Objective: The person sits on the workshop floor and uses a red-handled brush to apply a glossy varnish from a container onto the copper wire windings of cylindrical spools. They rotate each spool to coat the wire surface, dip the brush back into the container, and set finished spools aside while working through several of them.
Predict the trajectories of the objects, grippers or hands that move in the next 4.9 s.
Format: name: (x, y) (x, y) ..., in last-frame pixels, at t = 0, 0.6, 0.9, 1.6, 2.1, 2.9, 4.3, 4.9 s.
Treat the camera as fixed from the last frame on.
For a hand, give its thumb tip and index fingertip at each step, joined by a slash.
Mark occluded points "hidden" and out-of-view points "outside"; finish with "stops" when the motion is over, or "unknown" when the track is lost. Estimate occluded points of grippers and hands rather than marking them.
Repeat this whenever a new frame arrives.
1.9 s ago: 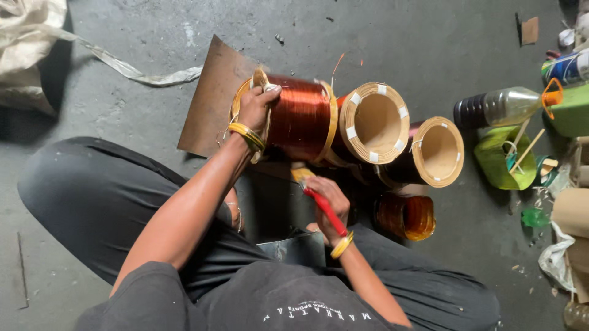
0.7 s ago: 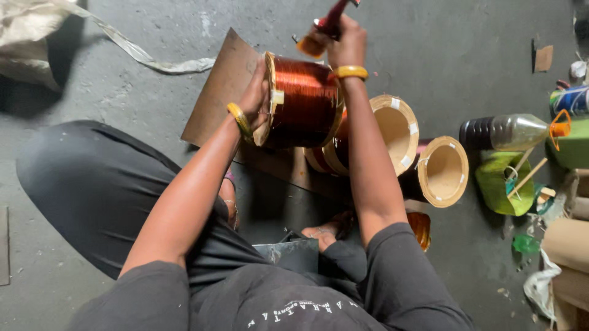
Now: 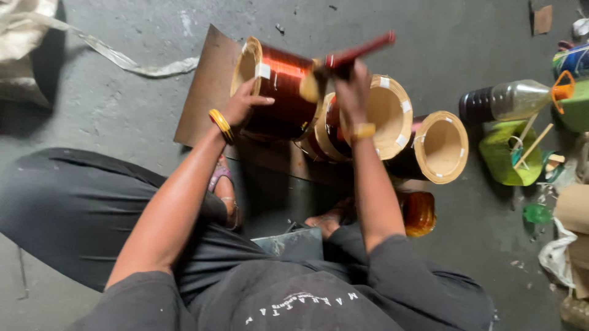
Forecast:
red-handled paintbrush: (344, 60) (324, 143) (308, 14) (278, 14) (314, 182) (430, 218) (338, 62) (346, 69)
spool with wide copper winding: (275, 89) (280, 91) (277, 90) (279, 93) (280, 96) (263, 91) (269, 92) (271, 93)
left hand: (282, 98)/(289, 75) (280, 98)/(287, 74) (278, 90)/(285, 74) (228, 47)/(286, 69) (284, 53)/(253, 33) (220, 61)/(239, 62) (223, 65)/(242, 67) (225, 66)/(245, 66)
right hand: (327, 66)/(328, 61) (314, 135)/(310, 130) (299, 18)/(302, 10) (268, 21)/(276, 8) (312, 173)/(309, 166) (417, 206)/(423, 211) (306, 68)/(311, 54) (329, 73)/(340, 65)

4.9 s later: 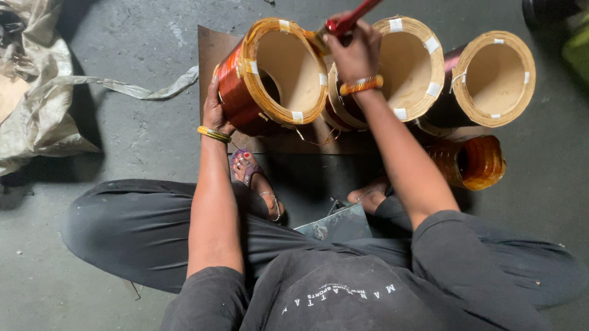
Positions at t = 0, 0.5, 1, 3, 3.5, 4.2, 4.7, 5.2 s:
red-handled paintbrush: (344, 22) (356, 85) (405, 99) (279, 65) (334, 41) (357, 124) (511, 151) (483, 151)
spool with narrow copper band: (398, 70) (398, 70) (398, 70) (398, 70) (398, 70) (398, 70) (398, 70) (381, 61)
left hand: (214, 68)/(237, 59) (213, 68)/(234, 59) (232, 65)/(243, 58) unknown
right hand: (325, 34)/(336, 20) (332, 97)/(338, 88) (377, 107)/(384, 93) (268, 97)/(253, 92) (322, 49)/(314, 54) (342, 133)/(333, 119) (488, 137)/(500, 132) (482, 143)/(487, 140)

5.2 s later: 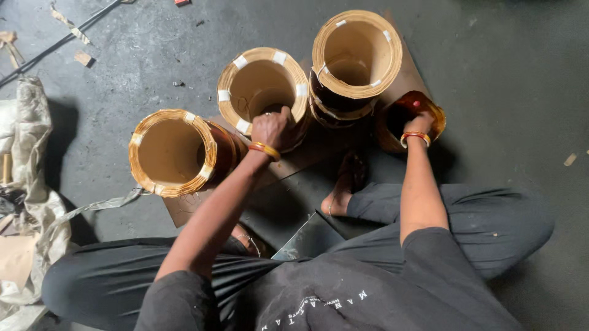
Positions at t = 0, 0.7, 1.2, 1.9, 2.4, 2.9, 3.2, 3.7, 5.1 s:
red-handled paintbrush: (417, 108) (444, 127) (169, 93) (67, 123) (220, 228) (116, 50) (242, 210) (112, 57) (132, 141)
spool with narrow copper band: (263, 92) (137, 135) (140, 141) (149, 131) (154, 124) (162, 123) (161, 127) (147, 136) (135, 146)
left hand: (280, 110)/(282, 109) (106, 132)/(115, 131) (68, 163)/(127, 143) (54, 175)/(111, 141) (77, 164)/(122, 141) (87, 142)/(127, 129) (84, 138)/(114, 118) (58, 138)/(104, 117) (70, 167)/(139, 127)
right hand: (410, 102)/(415, 96) (449, 113)/(447, 107) (156, 123)/(145, 101) (85, 142)/(81, 136) (212, 213)/(198, 212) (113, 39)/(108, 34) (229, 193)/(223, 188) (106, 34)/(116, 30) (130, 152)/(124, 147)

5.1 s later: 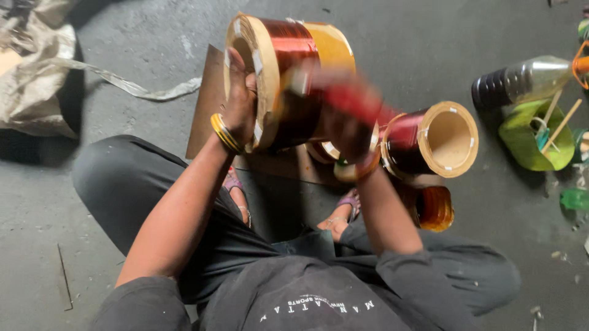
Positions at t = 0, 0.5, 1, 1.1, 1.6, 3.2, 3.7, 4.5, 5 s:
red-handled paintbrush: (331, 87) (281, 205) (328, 117) (343, 90) (410, 56) (475, 204) (442, 206) (473, 160) (273, 188)
spool with narrow copper band: (290, 81) (294, 80) (289, 83) (292, 86) (291, 83) (243, 80) (255, 80) (280, 81) (284, 83)
left hand: (229, 52)/(291, 65) (218, 53)/(285, 60) (222, 40)/(284, 49) (226, 13)/(287, 33) (273, 57)/(293, 56) (197, 66)/(171, 45) unknown
right hand: (325, 95)/(311, 83) (273, 183)/(268, 173) unknown

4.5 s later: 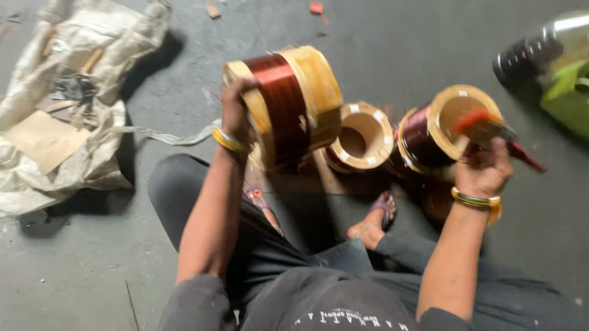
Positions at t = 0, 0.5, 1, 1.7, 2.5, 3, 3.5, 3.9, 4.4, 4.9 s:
red-handled paintbrush: (499, 140) (289, 201) (276, 33) (353, 85) (345, 130) (372, 77) (296, 195) (286, 37) (442, 182) (472, 193)
spool with narrow copper band: (283, 106) (282, 106) (286, 105) (287, 105) (286, 105) (286, 101) (287, 98) (287, 104) (284, 101) (265, 112)
left hand: (250, 85)/(257, 78) (194, 92)/(273, 84) (201, 107)/(249, 93) (233, 79)/(264, 68) (249, 96)/(276, 87) (250, 90)/(279, 83) (199, 84)/(262, 74) (232, 86)/(280, 86) (261, 104)/(262, 96) (207, 99)/(218, 95)
right hand: (498, 136)/(499, 122) (278, 183)/(271, 178) (274, 52)/(293, 34) (332, 85)/(334, 77) (327, 106)/(325, 103) (339, 79)/(345, 70) (285, 179)/(274, 169) (286, 24)/(282, 26) (417, 181)/(415, 171) (463, 191)/(484, 193)

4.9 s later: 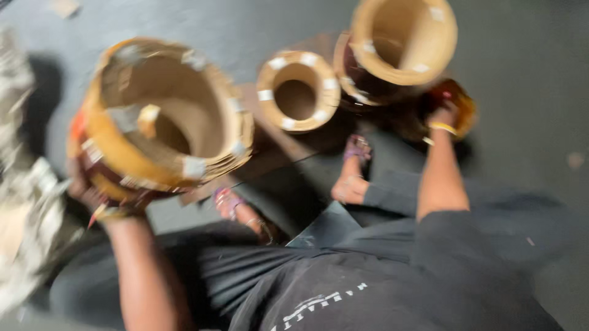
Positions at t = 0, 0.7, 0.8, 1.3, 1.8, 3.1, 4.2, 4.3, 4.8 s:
red-handled paintbrush: (445, 97) (283, 14) (217, 19) (217, 33) (290, 50) (397, 75) (98, 127) (46, 87) (240, 144)
spool with narrow copper band: (164, 121) (172, 105) (172, 104) (172, 106) (171, 108) (84, 123) (135, 124) stops
left hand: (78, 147)/(93, 133) (82, 145)/(100, 118) (82, 146)/(100, 119) (86, 145)/(102, 121) (80, 147)/(98, 118) (158, 143)/(109, 119) (285, 193)/(286, 188) (288, 189)/(287, 185) (300, 189)/(292, 188)
right hand: (435, 98)/(457, 93) (281, 18)/(279, 6) (198, 18)/(196, 5) (174, 64)/(161, 30) (263, 72)/(255, 57) (362, 79)/(373, 56) (117, 151)/(110, 167) (48, 121)/(22, 124) (217, 183)/(196, 165)

